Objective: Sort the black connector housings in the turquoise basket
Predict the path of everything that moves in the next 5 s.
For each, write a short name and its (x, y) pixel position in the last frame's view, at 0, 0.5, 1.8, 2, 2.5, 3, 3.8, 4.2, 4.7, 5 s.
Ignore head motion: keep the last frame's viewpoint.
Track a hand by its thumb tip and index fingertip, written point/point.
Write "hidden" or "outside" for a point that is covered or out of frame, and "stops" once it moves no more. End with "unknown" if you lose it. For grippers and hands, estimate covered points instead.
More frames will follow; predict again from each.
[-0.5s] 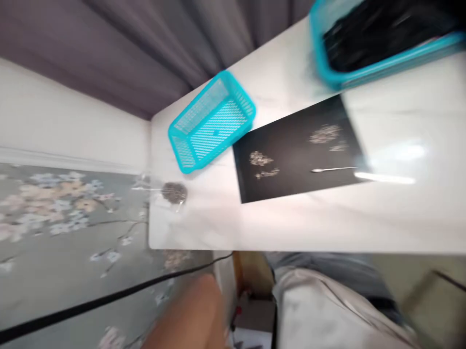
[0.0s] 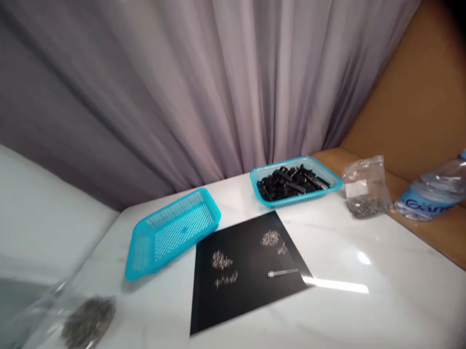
turquoise basket of black housings: (295, 182) (295, 182) (273, 201) (273, 202) (267, 200) stops

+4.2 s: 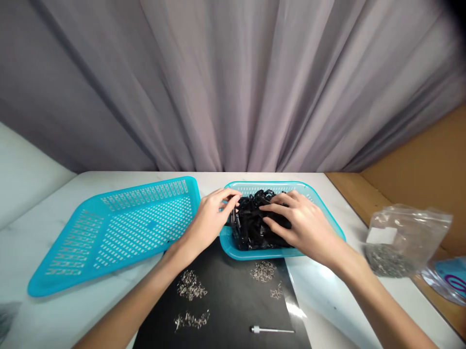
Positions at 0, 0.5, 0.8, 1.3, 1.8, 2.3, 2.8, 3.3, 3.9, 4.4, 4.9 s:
left hand: (240, 197)/(244, 198) (250, 248)/(249, 212) (247, 240)/(250, 211) (244, 222)/(249, 213) (251, 217)/(257, 206) (261, 245)/(264, 226) (268, 236)/(279, 215) (258, 228)/(256, 225) (272, 237)/(271, 228) (257, 220)/(252, 216) (268, 221)/(264, 200)
right hand: (267, 218)/(261, 207) (296, 198)/(295, 194) (265, 215)/(257, 209) (273, 211)/(271, 209) (282, 228)/(278, 205) (304, 209)/(287, 201) (292, 233)/(284, 216) (307, 210)/(300, 214) (294, 231)/(289, 213) (294, 216)/(288, 212) (291, 211)/(289, 212)

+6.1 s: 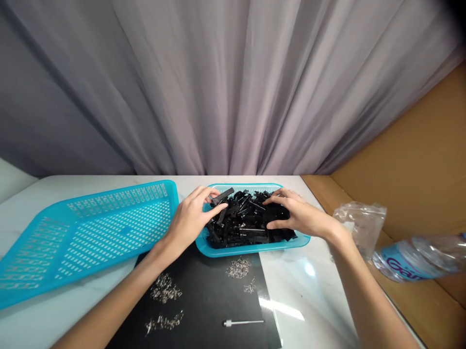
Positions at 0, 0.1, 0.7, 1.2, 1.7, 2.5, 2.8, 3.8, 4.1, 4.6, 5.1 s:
black connector housing: hidden hidden hidden hidden hidden hidden hidden (291, 203) (282, 205) (273, 196) hidden
left hand: (225, 204)/(219, 197) (226, 203)/(220, 199) (257, 207)/(260, 200) (245, 195)/(244, 196) (254, 191)/(256, 183) (266, 208)/(261, 199) (266, 191)/(268, 187) (246, 215)/(245, 213) (248, 219)/(247, 208) (246, 212)/(244, 209) (238, 202)/(236, 210)
right hand: (268, 225)/(264, 205) (271, 220)/(265, 206) (286, 215)/(280, 205) (290, 202)/(289, 201) (287, 193)/(289, 197) (290, 198)/(300, 200) (300, 235)/(299, 220) (310, 203)/(299, 201) (298, 205)/(288, 204) (269, 192)/(268, 189) (273, 193)/(272, 191)

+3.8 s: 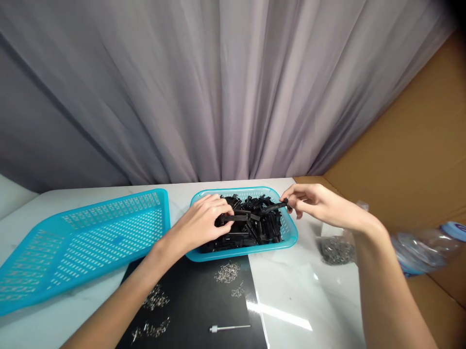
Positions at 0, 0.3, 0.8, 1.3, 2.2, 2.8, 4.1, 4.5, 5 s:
black connector housing: (275, 207) (267, 208) (263, 200) hidden hidden hidden hidden hidden hidden
black connector housing: hidden hidden hidden hidden (261, 189) (231, 204) hidden hidden hidden
black connector housing: hidden hidden (230, 215) (233, 212) (217, 221) hidden hidden hidden hidden
left hand: (233, 221)/(232, 219) (235, 224)/(235, 213) (232, 218)/(232, 215) (224, 208)/(224, 216) (217, 196)/(223, 213) (227, 211)/(229, 204) unknown
right hand: (291, 205)/(282, 204) (281, 208)/(273, 207) (259, 196)/(259, 194) (263, 197)/(262, 196) (262, 195)/(266, 184) (244, 209)/(246, 194) (238, 209)/(241, 209) (263, 202)/(263, 202) (246, 207)/(252, 204)

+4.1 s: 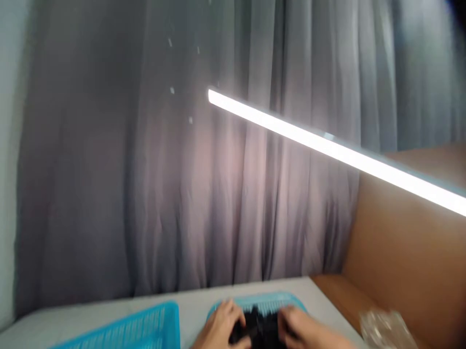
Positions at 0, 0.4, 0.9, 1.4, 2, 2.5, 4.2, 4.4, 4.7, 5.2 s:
right hand: (276, 320)/(278, 319) (302, 307)/(302, 308) (284, 317)/(289, 312) (302, 312)/(295, 309) (293, 299)/(290, 300) (298, 308)/(298, 308) outside unknown

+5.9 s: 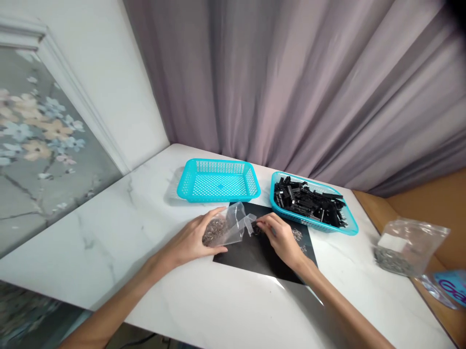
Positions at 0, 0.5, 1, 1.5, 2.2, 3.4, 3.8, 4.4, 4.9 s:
clear bag of small metal parts: (223, 228) (222, 230) (223, 229) (219, 225) (217, 229) (217, 236) (218, 232) (209, 224) (205, 227)
heap of small metal parts: (258, 230) (241, 212) hidden hidden hidden hidden hidden hidden hidden
thin cluster of small metal parts: hidden hidden hidden hidden (251, 251) (238, 226) hidden hidden hidden
left hand: (226, 249)/(224, 208) (227, 251)/(223, 208) (227, 251)/(222, 208) (221, 241)/(219, 208) (218, 242)/(218, 212) (215, 243)/(222, 218) (215, 241)/(220, 215) (213, 233)/(212, 211) (211, 236)/(211, 211)
right hand: (260, 223)/(256, 225) (236, 210)/(231, 215) (234, 214)/(222, 215) (256, 214)/(249, 215) (252, 250)/(247, 250) (242, 223)/(242, 221) (243, 210)/(242, 214) (252, 229)/(246, 212) (260, 247)/(250, 232)

